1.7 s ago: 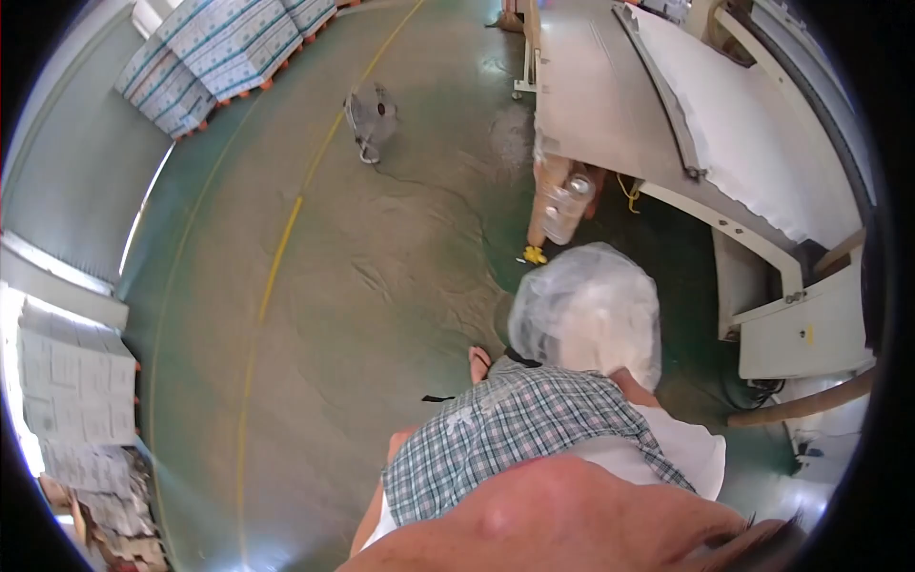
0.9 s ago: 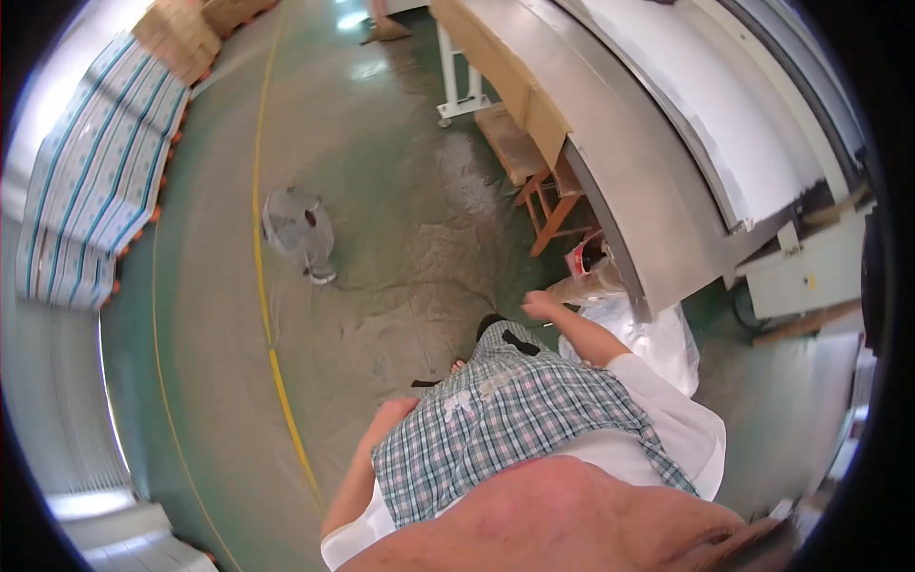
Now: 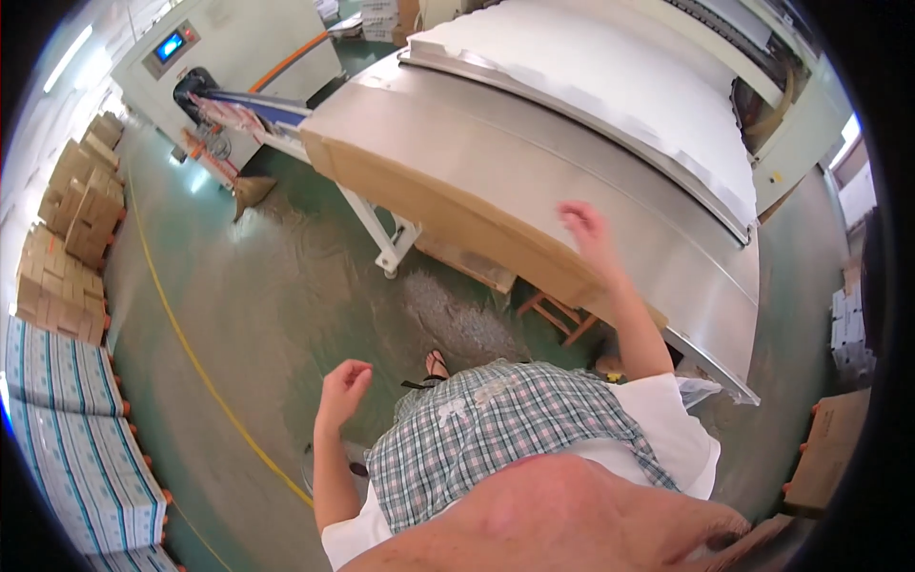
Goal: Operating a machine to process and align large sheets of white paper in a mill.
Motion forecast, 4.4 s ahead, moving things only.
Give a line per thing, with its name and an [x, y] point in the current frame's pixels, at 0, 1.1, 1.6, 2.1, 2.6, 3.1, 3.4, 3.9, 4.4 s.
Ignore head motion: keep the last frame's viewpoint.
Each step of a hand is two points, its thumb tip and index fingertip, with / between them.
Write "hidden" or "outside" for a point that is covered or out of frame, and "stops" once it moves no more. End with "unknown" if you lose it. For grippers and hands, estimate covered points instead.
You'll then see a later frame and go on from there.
left hand: [370, 374]/[370, 370] [334, 137]/[331, 142] stops
right hand: [572, 222]/[565, 215] [709, 355]/[710, 360] [708, 358]/[707, 363] [710, 360]/[709, 366] [712, 354]/[711, 359] stops

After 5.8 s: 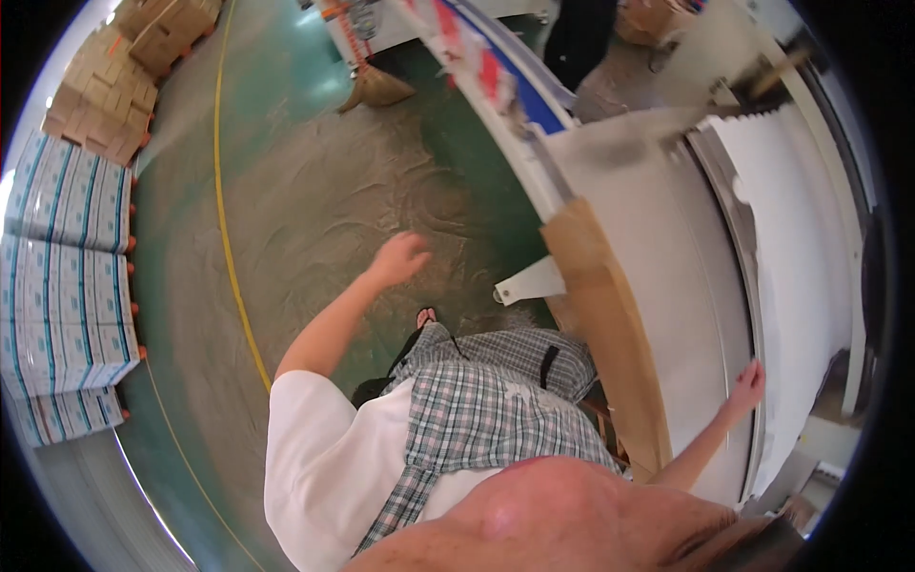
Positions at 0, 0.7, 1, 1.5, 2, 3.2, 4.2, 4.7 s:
left hand: [420, 258]/[417, 251] [283, 269]/[287, 276] [280, 238]/[285, 244] [256, 124]/[257, 128] [268, 106]/[267, 111] [273, 76]/[272, 79] [364, 65]/[362, 67] [264, 66]/[262, 83]
right hand: [753, 366]/[754, 362] outside outside outside outside outside [279, 275]/[280, 280] [299, 304]/[297, 302]

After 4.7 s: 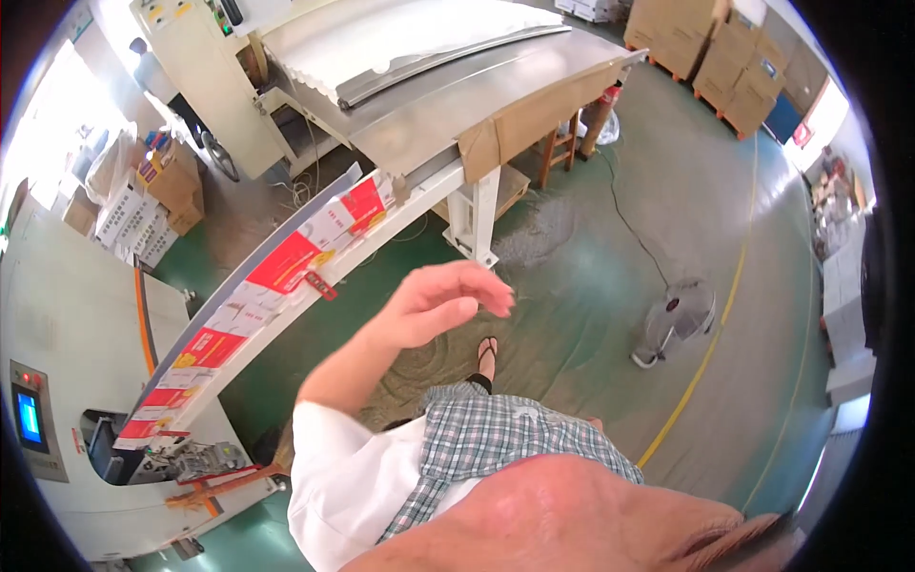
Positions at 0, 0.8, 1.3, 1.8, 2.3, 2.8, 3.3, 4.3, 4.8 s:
grey swivel control panel with black handles: hidden [218, 29] [218, 29] [218, 29] [219, 12] outside outside outside outside
left hand: [474, 308]/[495, 307] [666, 6]/[669, 16] outside [207, 34]/[178, 62] [196, 29]/[166, 53] outside outside outside outside
right hand: [575, 423]/[574, 428] [642, 239]/[644, 240] [573, 58]/[570, 58] [562, 78]/[564, 81] [564, 81]/[568, 82] [562, 78]/[565, 80] [560, 78]/[562, 80] [556, 67]/[558, 64] [555, 65]/[558, 60]

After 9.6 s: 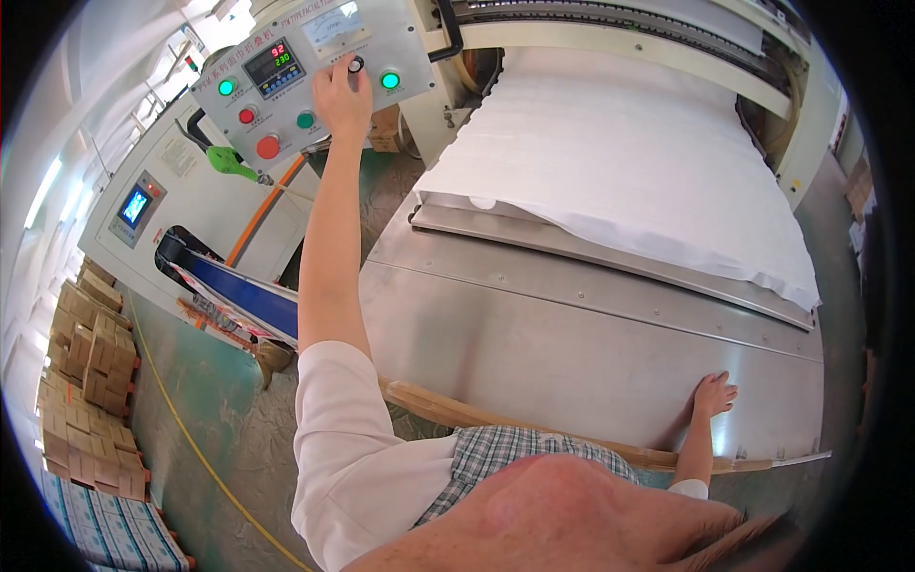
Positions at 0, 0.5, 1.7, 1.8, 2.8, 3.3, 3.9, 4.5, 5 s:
long folded stack of white paper: [629, 229] [629, 229] [629, 229] [629, 229] [629, 229] [567, 211] [563, 218] [565, 220] [576, 227]
left hand: [361, 73]/[353, 58] [361, 73]/[354, 58] [353, 100]/[350, 97] [352, 99]/[349, 96] [414, 214]/[404, 212] [417, 172]/[416, 171] [421, 183]/[427, 185] [503, 214]/[500, 196] [486, 238]/[491, 205]
right hand: [715, 378]/[729, 374] [715, 378]/[729, 374] [716, 383]/[729, 380] [716, 384]/[728, 380] [719, 400]/[726, 402] [717, 401]/[724, 403] [718, 403]/[726, 404] [714, 401]/[725, 400] [522, 212]/[523, 201]

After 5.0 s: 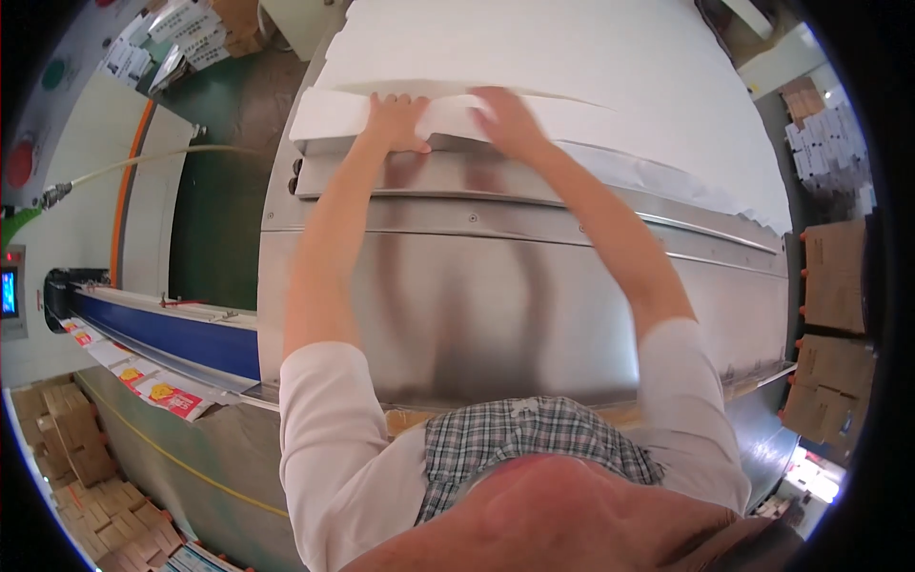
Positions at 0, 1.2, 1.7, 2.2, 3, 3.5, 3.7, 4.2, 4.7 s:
long folded stack of white paper: [558, 132] [657, 160] [616, 170] [570, 194] [572, 290] [568, 259] [574, 256] [574, 233] [538, 230]
left hand: [419, 152]/[418, 102] [335, 156]/[345, 109] [317, 122]/[318, 80] [367, 179]/[367, 146] [343, 289]/[350, 246] [365, 218]/[375, 213] [403, 208]/[410, 193] [515, 245]/[513, 226] [372, 217]/[350, 197]
right hand: [479, 114]/[476, 96] [766, 224]/[754, 185] [758, 208]/[759, 186] [768, 243]/[765, 227] [747, 311]/[742, 293] [747, 292]/[732, 282] [752, 284]/[742, 270] [613, 211]/[604, 200] [635, 259]/[634, 249]

